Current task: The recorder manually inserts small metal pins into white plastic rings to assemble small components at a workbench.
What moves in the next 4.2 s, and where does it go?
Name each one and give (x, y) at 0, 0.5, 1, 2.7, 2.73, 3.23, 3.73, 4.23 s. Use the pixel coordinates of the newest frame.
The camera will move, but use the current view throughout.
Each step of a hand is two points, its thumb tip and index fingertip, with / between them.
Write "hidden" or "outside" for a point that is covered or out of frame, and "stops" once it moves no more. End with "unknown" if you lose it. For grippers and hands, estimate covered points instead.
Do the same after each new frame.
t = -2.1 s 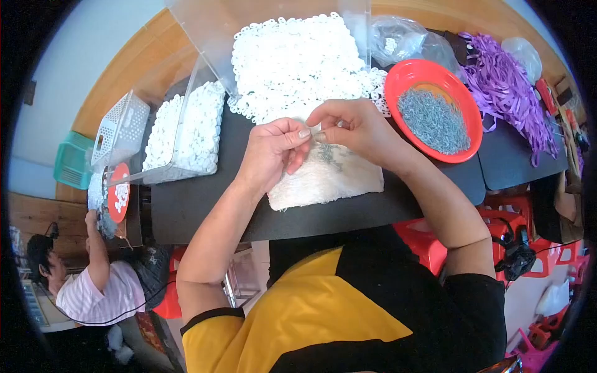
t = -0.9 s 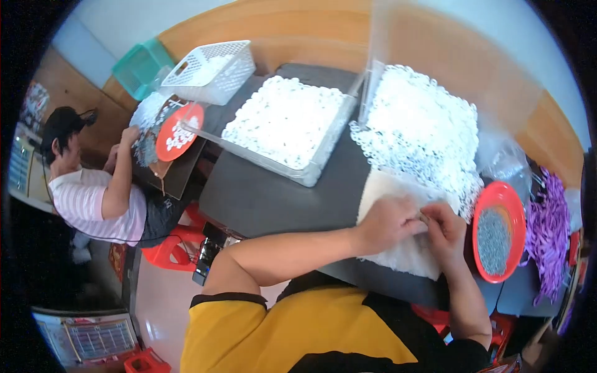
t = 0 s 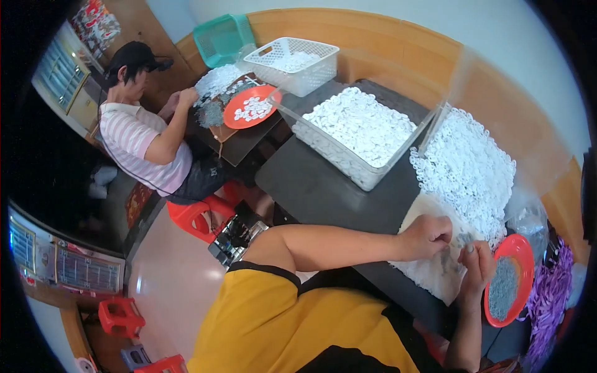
left hand: (444, 245)/(444, 239) (439, 267)/(461, 248) (439, 259)/(451, 230) (440, 271)/(451, 246) (437, 272)/(451, 249) (431, 283)/(451, 256) (437, 277)/(442, 250) (431, 247)/(442, 232)
right hand: (468, 247)/(464, 250) (429, 266)/(434, 253) (420, 283)/(441, 242) (423, 278)/(428, 268) (422, 279)/(427, 269) (415, 279)/(425, 272) (412, 278)/(423, 270) (424, 269)/(436, 249)

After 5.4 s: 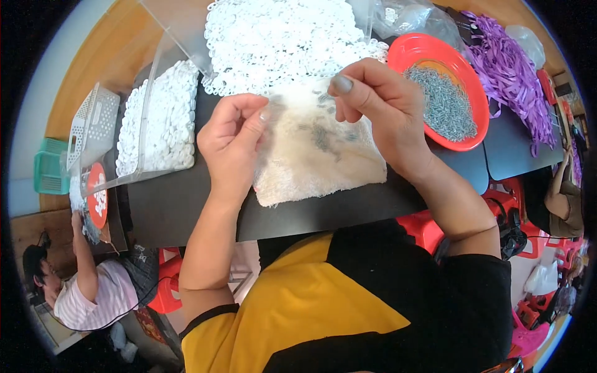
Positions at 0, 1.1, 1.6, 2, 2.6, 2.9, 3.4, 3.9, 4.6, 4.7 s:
white plastic ring: hidden hidden hidden (303, 131) (290, 120) hidden hidden hidden hidden hidden
left hand: (265, 111)/(263, 109) (293, 140)/(296, 125) (292, 132)/(292, 125) (297, 128)/(297, 133) (289, 121)/(290, 124) (291, 129)/(284, 120) (286, 101)/(286, 99) (295, 90)/(291, 87) (294, 104)/(290, 103) (294, 105)/(290, 103)
right hand: (340, 83)/(336, 92) (323, 115)/(321, 107) (328, 119)/(322, 114) (323, 129)/(311, 121) (319, 119)/(315, 112) (323, 113)/(322, 110) (325, 99)/(324, 95) (323, 99)/(326, 96) (319, 105)/(319, 102) (317, 108)/(316, 105)

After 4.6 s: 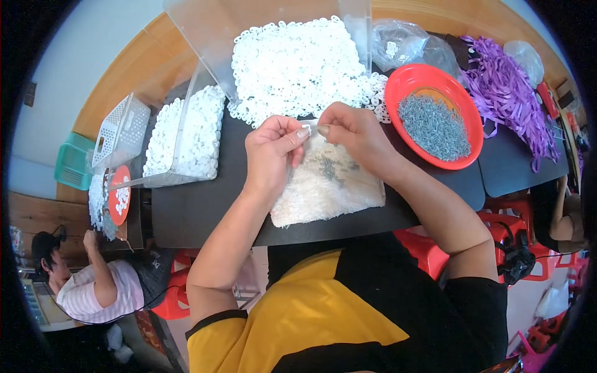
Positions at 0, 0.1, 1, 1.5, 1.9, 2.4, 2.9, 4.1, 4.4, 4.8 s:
white plastic ring: hidden hidden hidden (311, 144) (305, 134) (309, 137) (309, 139) (312, 137) (311, 139) (311, 142)
white plastic ring: (307, 129) (311, 125) (322, 124) (321, 128) (317, 130) (316, 133) (316, 136) hidden hidden hidden
left hand: (305, 130)/(302, 128) (304, 130)/(302, 128) (313, 148)/(311, 142) (305, 144)/(307, 140) (302, 134)/(303, 132) (308, 138)/(308, 135) (308, 139)/(308, 138) (309, 137)/(310, 138) (311, 140)/(309, 145) (309, 146)/(306, 151)
right hand: (326, 131)/(326, 129) (324, 133)/(324, 131) (328, 128)/(326, 124) (328, 129)/(328, 127) (323, 134)/(324, 130) (322, 134)/(325, 133) (320, 138)/(323, 137) (325, 140)/(323, 133) (327, 142)/(324, 136) (325, 147)/(321, 139)

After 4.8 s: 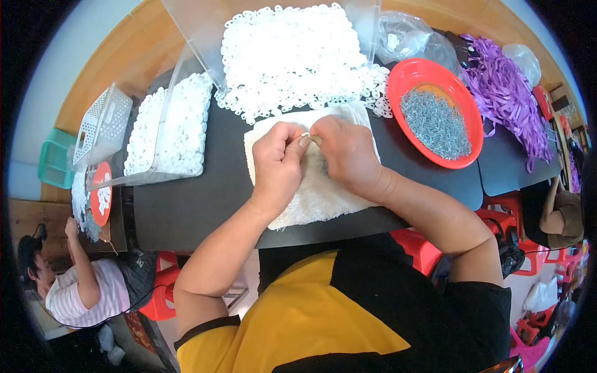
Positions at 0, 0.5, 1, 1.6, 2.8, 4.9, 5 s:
white plastic ring: (306, 136) (295, 127) (296, 115) (294, 115) hidden (275, 182) (274, 183)
left hand: (303, 140)/(300, 145) (296, 127)/(296, 133) (295, 117)/(298, 119) (294, 118)/(297, 121) (274, 116)/(280, 119) (272, 185)/(271, 188) (270, 185)/(272, 186)
right hand: (322, 142)/(317, 133) (325, 125)/(320, 113) outside (467, 350)/(480, 341) (305, 80)/(309, 72) (332, 106)/(326, 100) (330, 108)/(325, 102)

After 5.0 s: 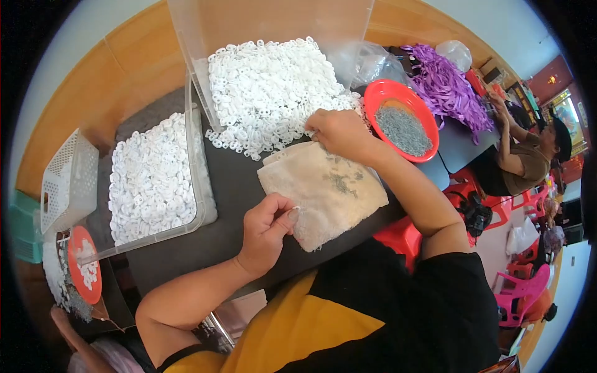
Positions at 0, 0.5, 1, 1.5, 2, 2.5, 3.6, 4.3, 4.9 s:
white plastic ring: (297, 209) (287, 202) (291, 152) (296, 156) (296, 155) (296, 155) (295, 157) (301, 155) (309, 161)
white plastic ring: hidden hidden (307, 163) (310, 166) (311, 156) (311, 144) (312, 145) (315, 148) (321, 158)
left hand: (294, 211)/(295, 212) (282, 206)/(283, 207) (287, 154)/(289, 156) (293, 156)/(295, 159) (292, 157)/(295, 161) (292, 157)/(295, 159) (291, 158)/(294, 162) (300, 158)/(298, 153) (315, 170)/(303, 151)
right hand: (318, 134)/(311, 129) (310, 142)/(310, 139) (314, 140)/(307, 140) (312, 164)/(308, 159) (313, 158)/(310, 152) (312, 147)/(308, 147) (314, 149)/(309, 149) (317, 153)/(309, 152) (314, 153)/(311, 161)

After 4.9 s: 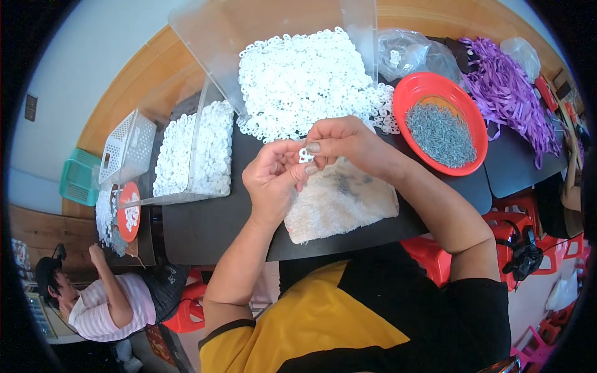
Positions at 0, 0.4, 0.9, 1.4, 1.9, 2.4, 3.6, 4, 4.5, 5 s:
white plastic ring: (306, 156) (302, 159) (302, 164) (303, 161) (301, 165) (283, 154) hidden hidden hidden hidden
white plastic ring: (306, 154) (302, 157) (300, 163) (301, 159) (299, 164) (282, 155) hidden hidden hidden hidden
left hand: (310, 165)/(301, 145) (311, 169)/(299, 150) (312, 170)/(301, 157) (317, 170)/(303, 153) (314, 171)/(302, 160) (286, 164)/(272, 152) (308, 119)/(301, 118) (307, 163)/(304, 158) (325, 160)/(326, 153) (335, 164)/(334, 160)
right hand: (309, 148)/(310, 156) (307, 151)/(310, 163) (304, 157)/(314, 169) (306, 150)/(314, 164) (306, 160)/(314, 170) (313, 133)/(314, 146) (338, 96)/(337, 101) (323, 109)/(324, 114) stops

